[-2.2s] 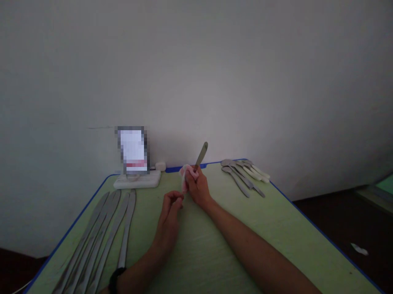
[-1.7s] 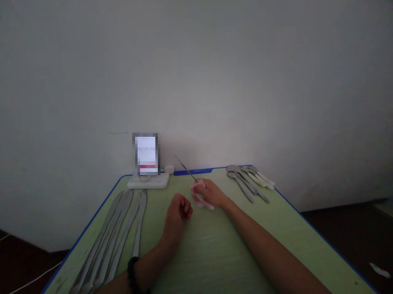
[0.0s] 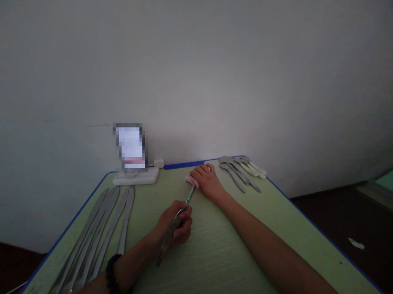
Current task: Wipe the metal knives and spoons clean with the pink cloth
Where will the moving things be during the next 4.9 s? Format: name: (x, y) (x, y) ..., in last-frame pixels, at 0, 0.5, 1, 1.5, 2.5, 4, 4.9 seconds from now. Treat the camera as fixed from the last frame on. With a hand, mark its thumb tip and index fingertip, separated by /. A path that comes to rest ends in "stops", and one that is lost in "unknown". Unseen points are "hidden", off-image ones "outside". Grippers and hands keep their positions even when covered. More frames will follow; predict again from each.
metal table knife: (183, 210) (179, 204) (169, 196) (169, 194) (171, 195) (182, 195) (184, 195)
pink and white cloth: (193, 180) (194, 177) (192, 180) (192, 182) (204, 170) (197, 172) (194, 176)
left hand: (189, 199)/(179, 216) (184, 192)/(178, 212) (182, 190)/(179, 199) (180, 189)/(178, 188) (173, 186)/(177, 197) (187, 194)/(185, 212) (188, 195)/(186, 214)
right hand: (189, 179)/(190, 178) (191, 174)/(192, 174) (190, 179)/(192, 179) (190, 184)/(190, 181) (211, 162)/(206, 162) (203, 168)/(203, 164) (205, 175)/(196, 163)

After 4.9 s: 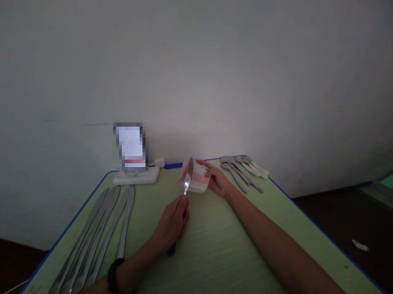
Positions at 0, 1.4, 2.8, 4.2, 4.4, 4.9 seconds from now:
metal table knife: (184, 195) (191, 194) (191, 186) (183, 186) (182, 187) (189, 189)
pink and white cloth: (195, 176) (201, 169) (199, 172) (180, 183) (180, 185) (188, 179)
left hand: (189, 195)/(187, 214) (191, 197)/(196, 204) (191, 196)/(189, 207) (189, 197)/(190, 212) (189, 197)/(189, 219) (193, 201)/(192, 213)
right hand: (205, 175)/(197, 162) (204, 160)/(199, 159) (203, 168)/(193, 165) (183, 177)/(179, 179) (182, 178)/(180, 181) (190, 173)/(187, 177)

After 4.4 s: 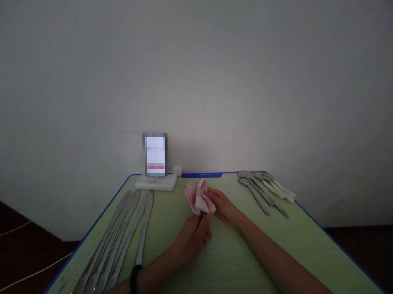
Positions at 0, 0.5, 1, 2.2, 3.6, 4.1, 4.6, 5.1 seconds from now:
metal table knife: (201, 200) (208, 203) (209, 203) (207, 200) (208, 200) (206, 196) (208, 198) (215, 208)
pink and white cloth: (200, 198) (206, 192) (210, 187) (212, 190) (216, 186) (207, 189) (207, 195) (218, 185)
left hand: (209, 212)/(208, 236) (212, 218)/(211, 230) (214, 218)/(210, 231) (209, 210)/(208, 233) (211, 210)/(204, 222) (210, 209)/(203, 219) (211, 217)/(211, 223) (215, 225)/(211, 236)
right hand: (203, 192)/(199, 194) (209, 186)/(206, 190) (212, 180)/(205, 181) (221, 175)/(202, 180) (228, 175)/(209, 178) (214, 181)/(207, 184) (212, 183)/(206, 187) (224, 173)/(214, 171)

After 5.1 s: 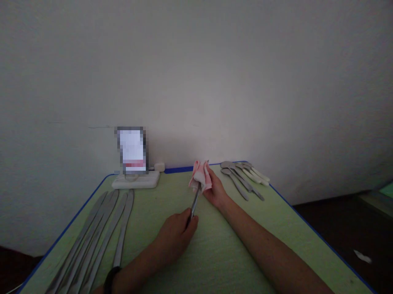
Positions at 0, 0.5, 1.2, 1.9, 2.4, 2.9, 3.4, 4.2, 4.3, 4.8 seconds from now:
metal table knife: (196, 198) (193, 194) (197, 199) (193, 190) (196, 193) (198, 191) (202, 188) (198, 182) stops
left hand: (197, 215)/(193, 225) (195, 210)/(193, 222) (196, 216)/(194, 225) (194, 206)/(194, 216) (195, 206)/(196, 217) (198, 215)/(201, 212) (200, 220)/(204, 218) (195, 207)/(197, 216) (195, 207)/(195, 221) (195, 207)/(195, 222)
right hand: (205, 164)/(197, 163) (199, 171)/(195, 173) (205, 166)/(201, 167) (203, 168)/(194, 173) (208, 168)/(205, 170) (201, 170)/(199, 172) (204, 168)/(202, 170) (195, 179)/(193, 179) (195, 178)/(192, 178) (200, 170)/(194, 176)

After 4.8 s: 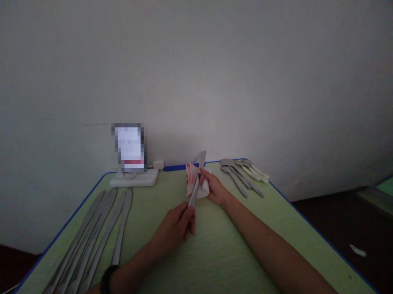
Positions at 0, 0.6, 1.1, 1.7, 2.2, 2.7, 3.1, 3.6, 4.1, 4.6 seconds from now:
pink and white cloth: (197, 180) (197, 183) (199, 183) (199, 185) (198, 186) (193, 188) (193, 188) stops
left hand: (194, 205)/(194, 219) (194, 204)/(193, 217) (191, 199)/(196, 216) (192, 201)/(198, 215) (196, 202)/(192, 221) (197, 207)/(195, 219) (193, 205)/(194, 215) (193, 201)/(195, 213) (189, 197)/(191, 222) (193, 204)/(197, 213)
right hand: (199, 168)/(193, 174) (199, 179)/(194, 177) (200, 177)/(191, 175) (201, 179)/(189, 177) (199, 180)/(189, 178) (191, 182)/(189, 182) (192, 181)/(189, 182) (192, 185)/(189, 185) stops

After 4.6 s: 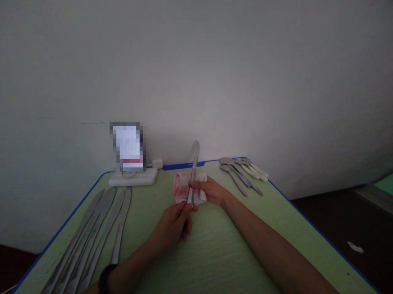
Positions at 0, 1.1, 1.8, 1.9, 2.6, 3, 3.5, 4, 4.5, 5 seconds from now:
left hand: (193, 202)/(196, 211) (194, 204)/(197, 214) (194, 205)/(196, 214) (194, 204)/(196, 214) (193, 205)/(196, 215) (194, 204)/(195, 216) (193, 204)/(193, 217) (194, 204)/(193, 218) (196, 221)/(190, 236) (194, 203)/(198, 214)

